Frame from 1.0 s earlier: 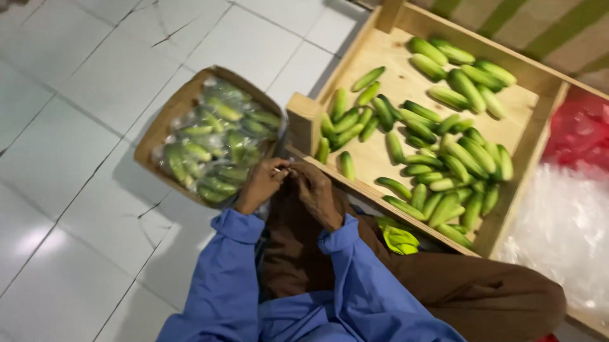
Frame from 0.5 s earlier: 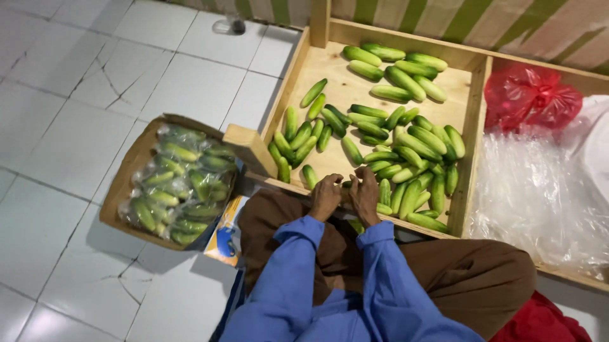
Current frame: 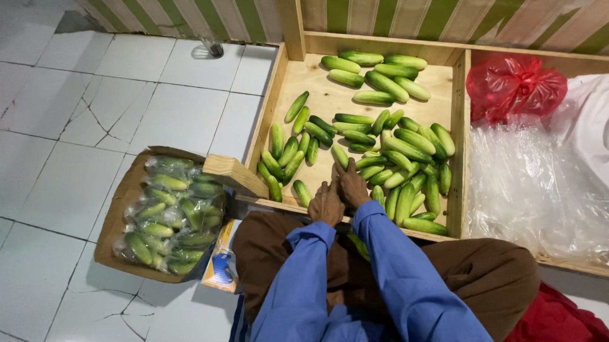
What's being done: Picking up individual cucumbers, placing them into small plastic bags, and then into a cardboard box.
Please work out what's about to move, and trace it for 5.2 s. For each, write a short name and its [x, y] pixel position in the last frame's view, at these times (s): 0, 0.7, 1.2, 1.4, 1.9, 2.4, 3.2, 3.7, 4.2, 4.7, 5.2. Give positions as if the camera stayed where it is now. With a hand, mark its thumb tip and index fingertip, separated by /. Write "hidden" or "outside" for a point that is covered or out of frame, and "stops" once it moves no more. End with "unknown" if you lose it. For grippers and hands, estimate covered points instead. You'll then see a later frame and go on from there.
small green cucumber: [340, 156] [348, 190] [354, 197] [348, 193] [343, 192] [346, 211] [375, 250] [378, 251] [392, 242] [382, 235] [359, 217]
yellow-green cloth: [360, 245] [360, 245] [360, 245] [360, 245] [355, 243] [393, 236] [389, 234] [393, 237] [402, 222] [380, 263] [369, 251]
left hand: [339, 202]/[334, 179] [344, 200]/[341, 172] [350, 206]/[347, 190] [350, 203]/[341, 189] [347, 199]/[337, 184] [339, 204]/[344, 194] [373, 229]/[377, 223] [379, 226]/[383, 220] [403, 243]/[398, 226] [371, 232]/[377, 218] [349, 208]/[368, 216]
right hand: [338, 180]/[333, 164] [350, 199]/[353, 185] [359, 205]/[361, 192] [360, 233]/[360, 222] [366, 251]/[368, 245] [398, 246]/[405, 232] [399, 248]/[400, 233] [401, 248]/[403, 233] [410, 275]/[412, 264] [384, 264]/[382, 263] [375, 251]/[375, 240]

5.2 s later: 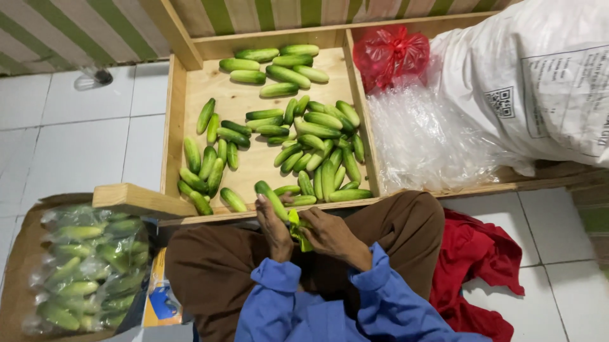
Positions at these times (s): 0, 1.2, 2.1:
small green cucumber: [271, 200] [379, 157] [379, 157]
left hand: [260, 195]/[283, 198] [375, 145]/[380, 150] [376, 144]/[379, 152]
right hand: [301, 228]/[298, 218] [409, 142]/[409, 144] [424, 127]/[423, 123]

